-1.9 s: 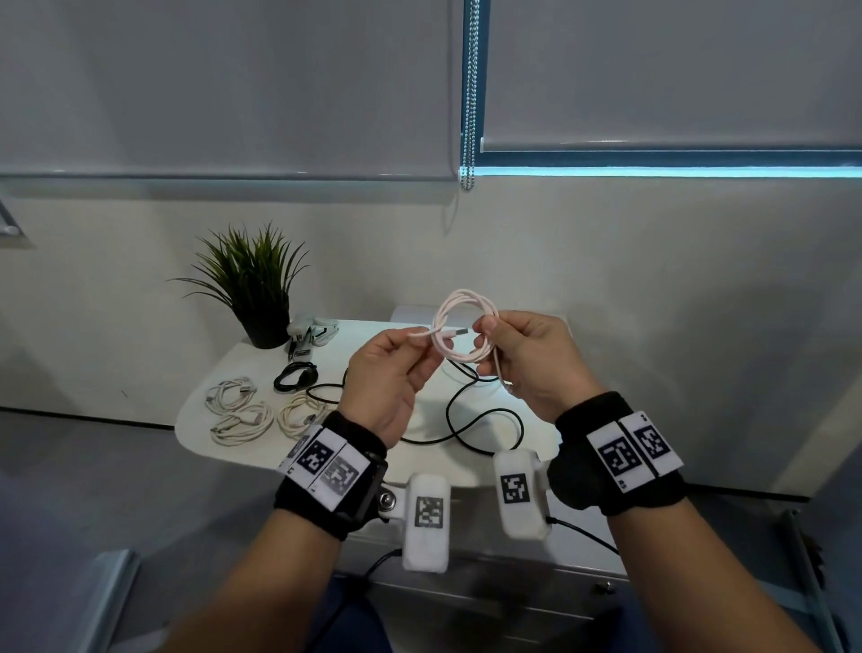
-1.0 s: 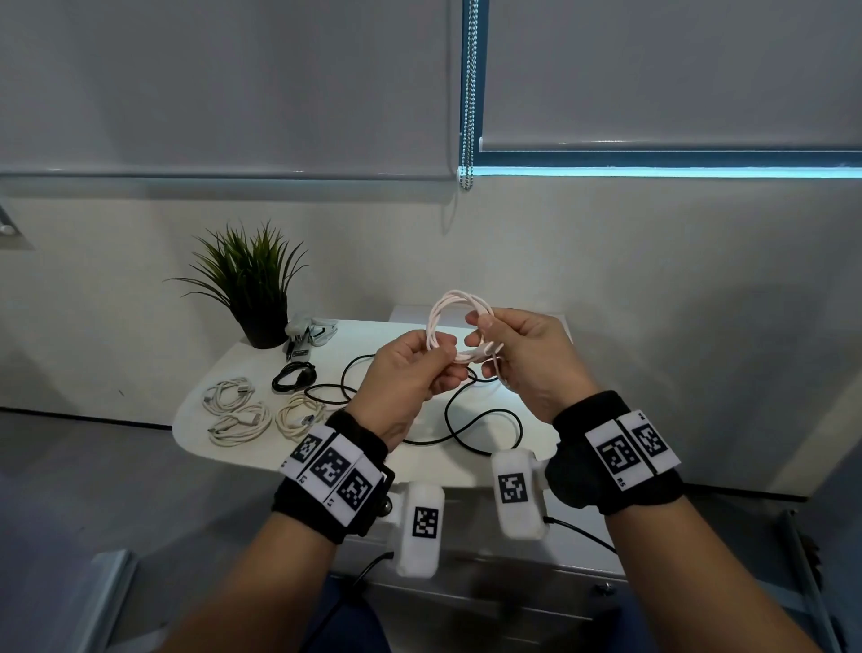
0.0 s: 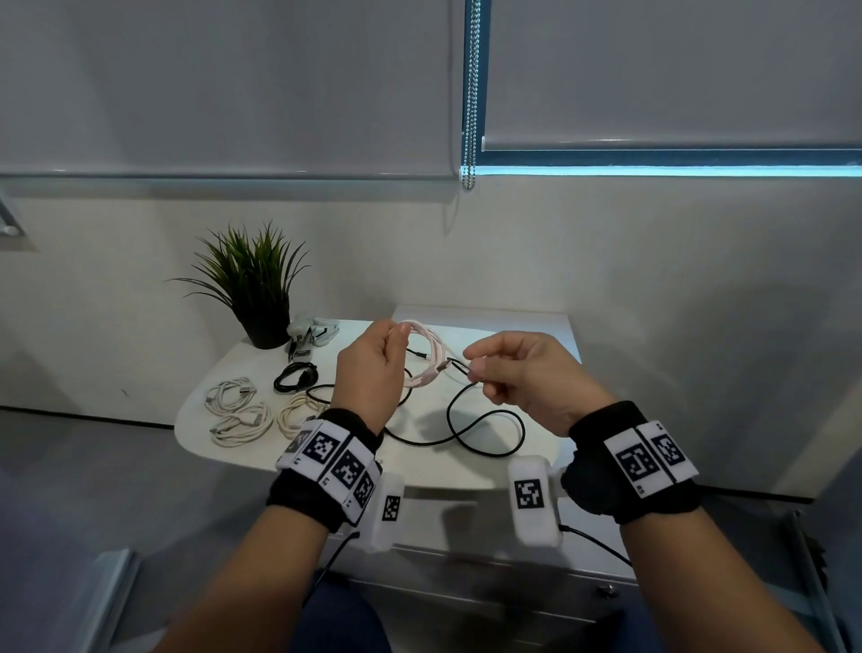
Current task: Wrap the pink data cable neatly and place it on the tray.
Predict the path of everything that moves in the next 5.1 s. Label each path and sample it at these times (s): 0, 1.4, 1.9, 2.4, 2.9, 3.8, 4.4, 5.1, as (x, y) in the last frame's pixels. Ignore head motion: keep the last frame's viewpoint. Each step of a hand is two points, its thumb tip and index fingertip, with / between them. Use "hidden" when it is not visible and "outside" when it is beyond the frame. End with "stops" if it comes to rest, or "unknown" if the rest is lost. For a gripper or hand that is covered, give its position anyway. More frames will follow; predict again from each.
pink data cable: (423, 354) (455, 351) (438, 331) (420, 336) (422, 336) (464, 330) (462, 330) (473, 318)
left hand: (400, 319)/(406, 345) (431, 325)/(446, 338) (409, 305)/(425, 325) (400, 300)/(412, 318) (403, 308)/(410, 329) (434, 319)/(448, 333) (439, 331)/(438, 321) (447, 338)/(444, 328)
right hand: (470, 368)/(467, 360) (456, 355)/(466, 335) (454, 364)/(442, 353) (448, 389)/(442, 380) (448, 365)/(440, 361) (464, 344)/(478, 341) (463, 347)/(462, 331) (465, 340)/(472, 325)

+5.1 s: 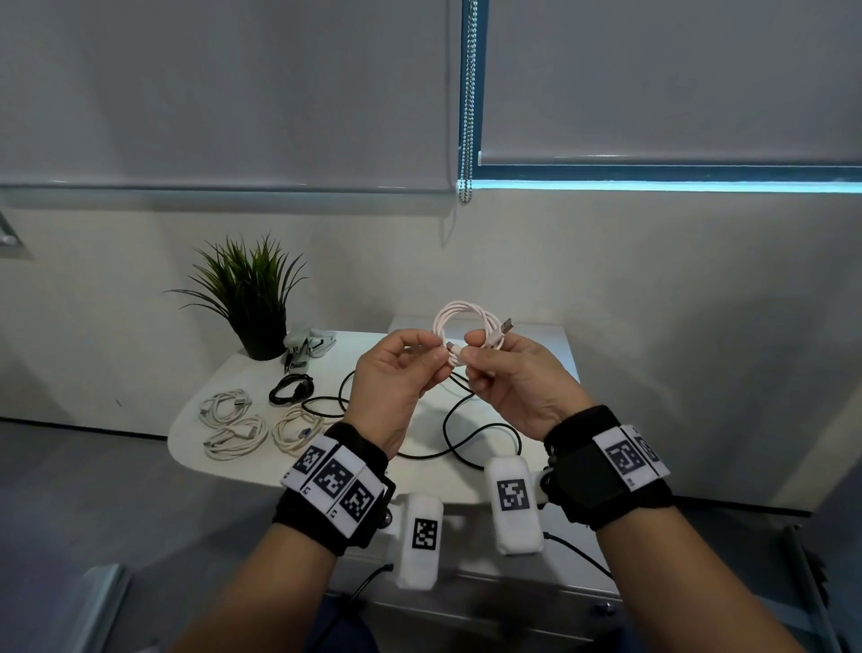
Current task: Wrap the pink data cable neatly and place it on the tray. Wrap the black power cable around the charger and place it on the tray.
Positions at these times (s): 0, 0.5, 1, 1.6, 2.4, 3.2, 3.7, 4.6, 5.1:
pink data cable: (469, 331) (469, 337) (481, 347) (477, 341) (461, 342) (423, 364) (375, 369) (337, 350) (328, 359)
black power cable: (454, 435) (454, 435) (454, 435) (454, 435) (454, 435) (454, 435) (454, 435) (336, 394) (332, 393)
left hand: (443, 351)/(440, 342) (448, 355)/(440, 347) (446, 357)/(455, 344) (453, 365)/(454, 351) (448, 366)/(432, 380) (413, 381)/(412, 383) (362, 371)/(364, 368) (317, 399)/(319, 387) (306, 416)/(314, 406)
right hand: (460, 354)/(468, 339) (463, 363)/(470, 344) (461, 371)/(466, 352) (463, 363)/(482, 349) (470, 343)/(460, 351) (429, 370)/(426, 371) (389, 373)/(382, 374) (348, 358)/(347, 354) (339, 338)/(351, 358)

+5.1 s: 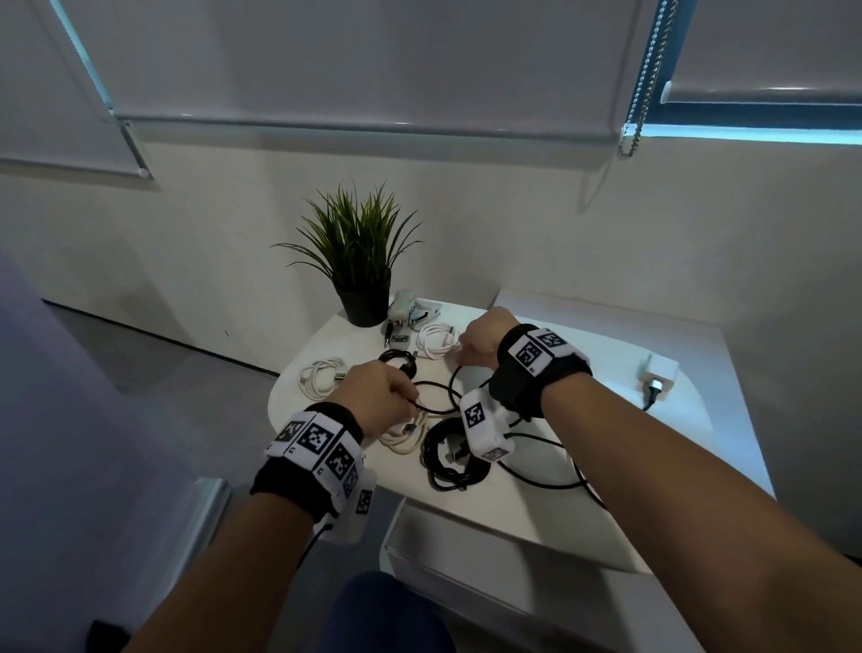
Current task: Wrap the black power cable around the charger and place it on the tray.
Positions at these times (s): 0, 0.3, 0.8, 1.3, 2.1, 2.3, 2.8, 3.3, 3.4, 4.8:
black power cable: (451, 397) (491, 399) (609, 376) (696, 398) (660, 437) (659, 420) (702, 381) (724, 422) (704, 394) (688, 402)
left hand: (411, 407)/(420, 397) (427, 386)/(432, 390) (502, 281)/(512, 297) (525, 273)/(534, 280) (597, 398)/(616, 413) (598, 375)/(617, 390) (538, 325)/(542, 335) (628, 319)/(653, 320) (600, 279)/(627, 280) (602, 370)/(616, 389)
right hand: (453, 318)/(462, 341) (486, 349)/(480, 341) (611, 366)/(590, 375) (697, 422)/(677, 449) (607, 429)/(607, 405) (619, 406)/(618, 414) (728, 320)/(728, 318) (661, 366)/(666, 374) (651, 397)/(653, 406) (713, 401)/(693, 425)

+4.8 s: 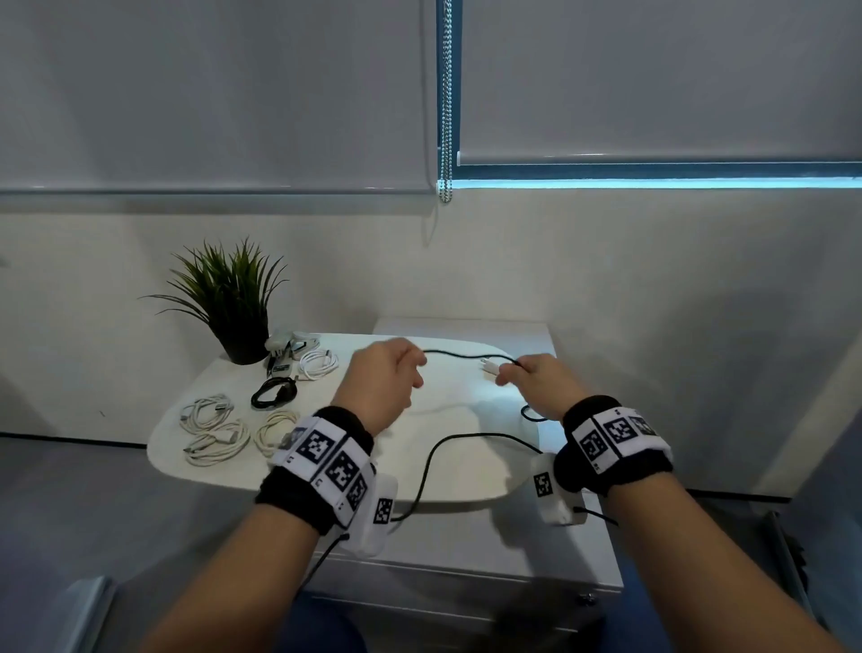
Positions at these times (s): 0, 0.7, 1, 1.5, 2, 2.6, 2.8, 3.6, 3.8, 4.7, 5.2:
black power cable: (465, 358) (471, 384) (450, 362) (429, 327) (468, 374) (462, 325) (472, 315) (481, 320) (521, 269) (466, 323) (527, 295)
left hand: (413, 349)/(426, 362) (440, 383)/(453, 392) (417, 374)/(432, 382) (378, 346)/(392, 348) (457, 399)/(453, 409) (422, 338)/(423, 360) (427, 368)/(438, 387) (403, 295)/(415, 306) (435, 343)/(452, 364) (406, 289)/(421, 305) (496, 430)/(493, 450)
right hand: (504, 363)/(497, 384) (503, 370)/(497, 372) (476, 371)/(469, 386) (460, 342)/(458, 368) (490, 279)/(476, 293) (487, 303)/(503, 342) (544, 252)/(525, 274) (483, 282)/(499, 326) (545, 221)/(531, 248) (460, 306)/(486, 349) (535, 256)/(516, 266)

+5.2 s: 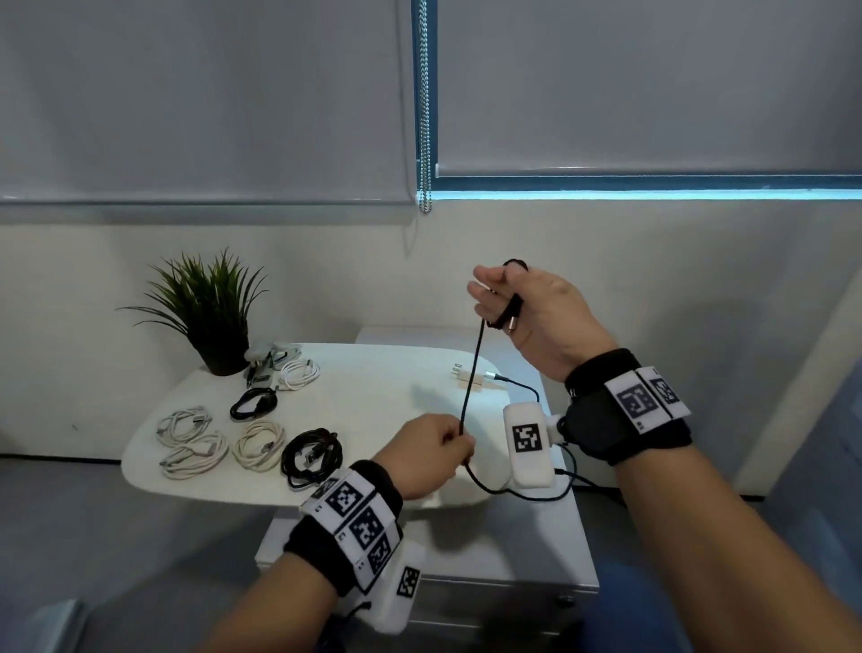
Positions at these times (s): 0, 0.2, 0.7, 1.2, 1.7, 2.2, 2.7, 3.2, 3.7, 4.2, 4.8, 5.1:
black power cable: (500, 303) (525, 320) (496, 326) (488, 315) (476, 329) (492, 321) (466, 314) (457, 318) (489, 288) (465, 307) (449, 333) (474, 298)
white charger: (475, 376) (475, 376) (475, 376) (475, 376) (475, 376) (475, 376) (475, 376) (475, 376) (458, 430) (440, 490) (408, 473) (414, 448)
left hand: (472, 435)/(470, 455) (491, 445)/(488, 463) (449, 321)/(455, 334) (370, 311)/(375, 316) (378, 343)/(385, 353) (434, 404)/(452, 399) (408, 323)/(410, 332) (413, 342)/(427, 344) (428, 411)/(437, 422) (433, 342)/(442, 353) (416, 350)/(431, 360) (440, 397)/(450, 400)
right hand: (505, 266)/(487, 276) (515, 293)/(501, 299) (476, 330)/(489, 348) (493, 317)/(496, 340) (487, 294)/(512, 324) (513, 276)/(498, 292) (452, 317)/(452, 341) (461, 277)/(465, 319) (488, 253)/(474, 263) (449, 306)/(453, 337) (463, 282)/(471, 327) (492, 264)/(474, 289)

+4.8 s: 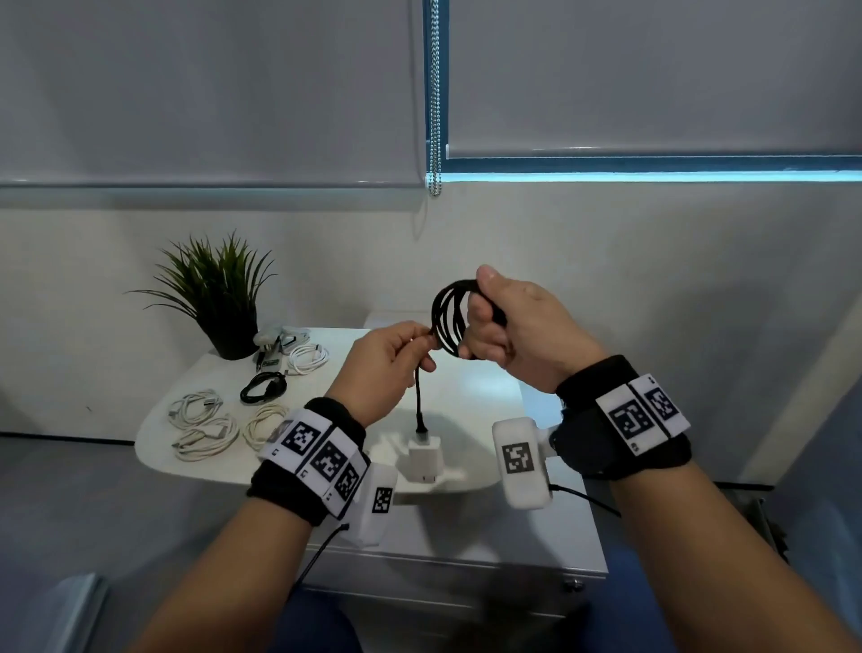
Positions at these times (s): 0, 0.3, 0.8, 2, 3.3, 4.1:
black power cable: (461, 318) (487, 282) (447, 330) (445, 397) (440, 392) (435, 380)
white charger: (424, 459) (429, 432) hidden hidden (402, 434) (391, 420)
left hand: (426, 335)/(441, 346) (450, 383)/(460, 386) (412, 343)/(425, 344) (435, 400)/(442, 393) (431, 390)/(432, 405) (422, 328)/(428, 386)
right hand: (476, 265)/(484, 312) (506, 247)/(487, 272) (442, 333)/(455, 359) (473, 362)/(466, 387) (455, 368)/(461, 366) (435, 385)/(453, 384)

